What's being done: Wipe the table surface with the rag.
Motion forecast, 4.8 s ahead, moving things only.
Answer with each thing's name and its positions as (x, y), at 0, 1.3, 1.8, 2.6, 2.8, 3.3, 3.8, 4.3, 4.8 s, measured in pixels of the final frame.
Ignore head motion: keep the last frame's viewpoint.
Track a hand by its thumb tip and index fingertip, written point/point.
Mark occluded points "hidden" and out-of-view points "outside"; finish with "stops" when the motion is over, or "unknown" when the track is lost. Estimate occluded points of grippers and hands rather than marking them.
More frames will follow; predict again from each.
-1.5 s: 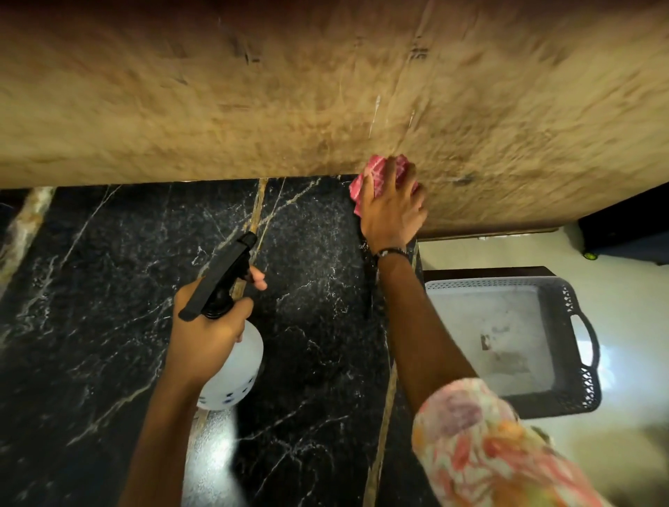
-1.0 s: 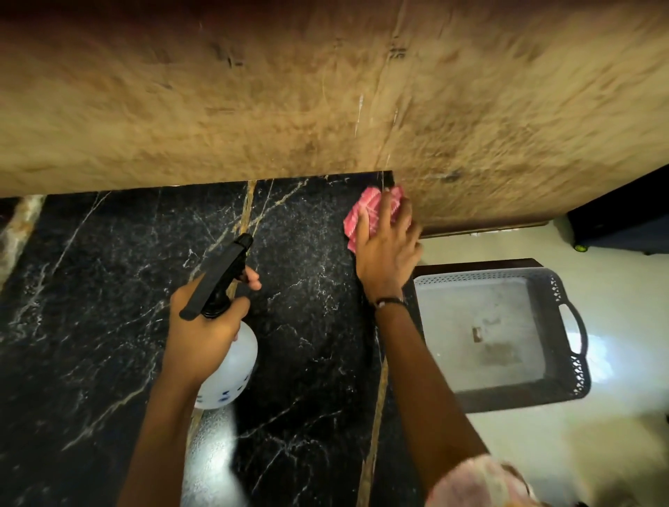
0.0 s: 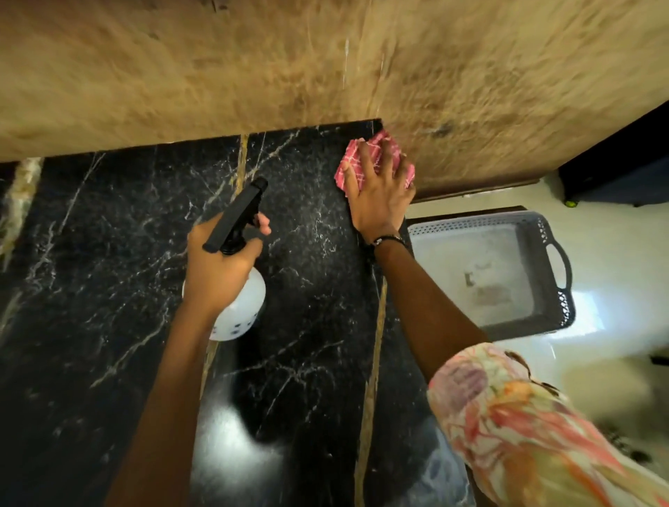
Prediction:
white spray bottle with black trigger: (234, 272) outside outside outside outside outside outside outside outside
pink checked rag: (374, 165) (439, 465) (440, 463) outside (425, 472) outside outside outside outside
left hand: (254, 237)/(266, 224) outside outside outside outside outside outside outside outside
right hand: (348, 172)/(366, 147) (405, 481)/(427, 442) (422, 477)/(445, 439) outside (433, 499)/(405, 486) outside outside outside outside

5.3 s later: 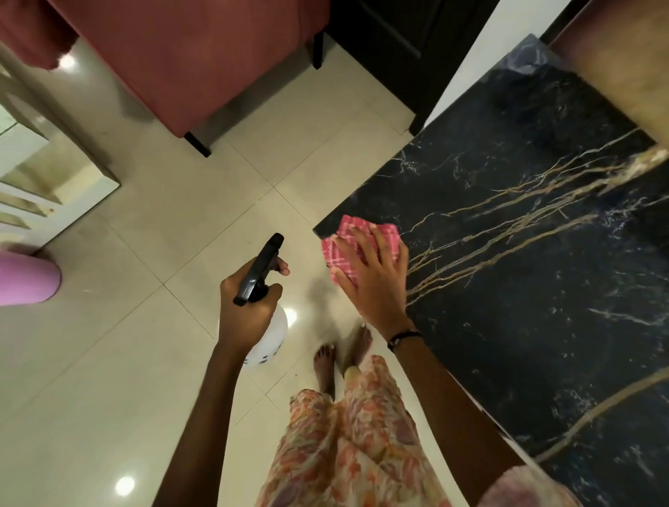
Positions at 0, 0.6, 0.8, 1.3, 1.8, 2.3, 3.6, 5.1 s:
white spray bottle with black trigger: (263, 308) (304, 237) (336, 197) (423, 145) (459, 109) (475, 102) (452, 144) (390, 320)
pink checked rag: (361, 248) (436, 134) (416, 157) (501, 93) (555, 97) (522, 43) (544, 75) (564, 341)
left hand: (272, 289)/(290, 256) (311, 220)/(329, 191) (344, 183)/(364, 154) (431, 131)/(458, 104) (465, 98)/(492, 72) (481, 95)/(515, 61) (464, 131)/(494, 109) (413, 300)/(418, 285)
right hand: (337, 269)/(344, 241) (417, 138)/(425, 119) (394, 171)/(403, 143) (483, 99)/(491, 81) (535, 82)/(560, 83) (494, 44)/(511, 31) (528, 79)/(534, 65) (542, 343)/(556, 320)

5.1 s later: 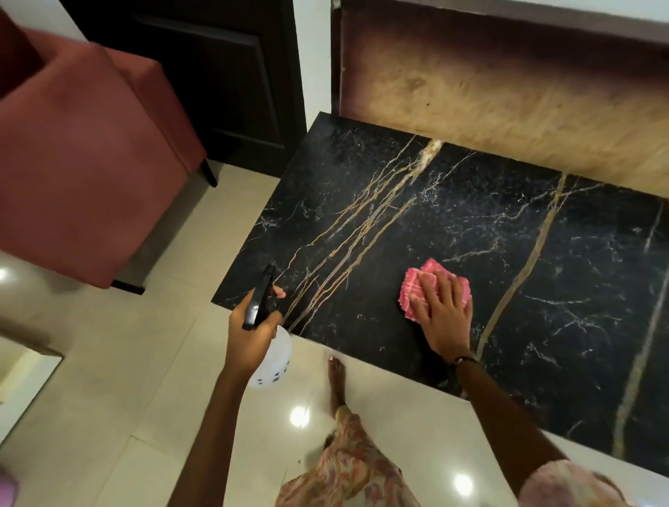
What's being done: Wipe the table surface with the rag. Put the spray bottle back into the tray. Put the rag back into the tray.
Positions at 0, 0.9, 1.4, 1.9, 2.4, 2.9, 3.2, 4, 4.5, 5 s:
white spray bottle with black trigger: (267, 335) (254, 262) (255, 273) (261, 263) (346, 263) (590, 348) outside outside outside outside
pink checked rag: (433, 292) (313, 289) (317, 294) (317, 294) (317, 294) (317, 294) (317, 294) hidden hidden hidden
left hand: (278, 311)/(276, 298) (268, 243)/(253, 228) (272, 258)/(250, 257) (276, 260)/(259, 254) (368, 260)/(343, 247) (663, 374)/(609, 339) outside outside outside outside
right hand: (414, 300)/(423, 280) (299, 307)/(299, 281) (256, 299)/(253, 253) (251, 286)/(246, 254) (330, 289)/(351, 250) (553, 383)/(617, 338) (663, 394)/outside outside outside outside

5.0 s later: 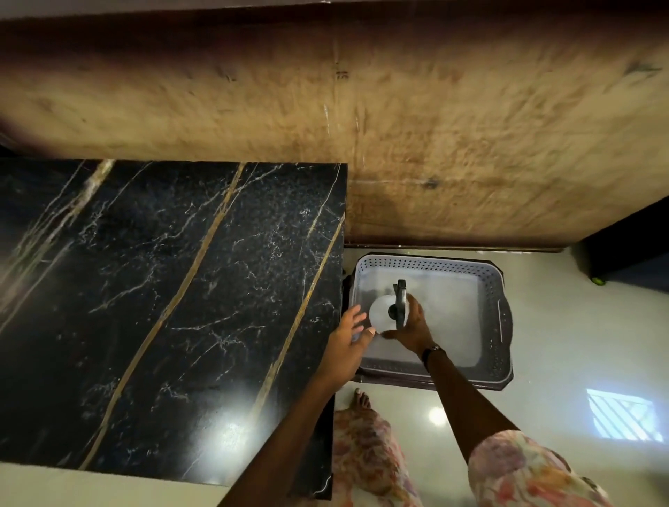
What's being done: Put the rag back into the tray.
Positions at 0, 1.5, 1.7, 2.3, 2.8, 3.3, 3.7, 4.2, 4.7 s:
pink checked rag: hidden outside outside outside outside (134, 342) (378, 345) (462, 335) (459, 327)
left hand: (373, 328)/(361, 305) outside outside outside outside (109, 343)/(127, 338) (348, 348)/(343, 325) (418, 342)/(415, 329) (418, 338)/(415, 321)
right hand: (381, 339)/(403, 301) outside outside outside outside (129, 333)/(133, 326) (376, 347)/(397, 329) (460, 332)/(473, 320) (483, 338)/(477, 340)

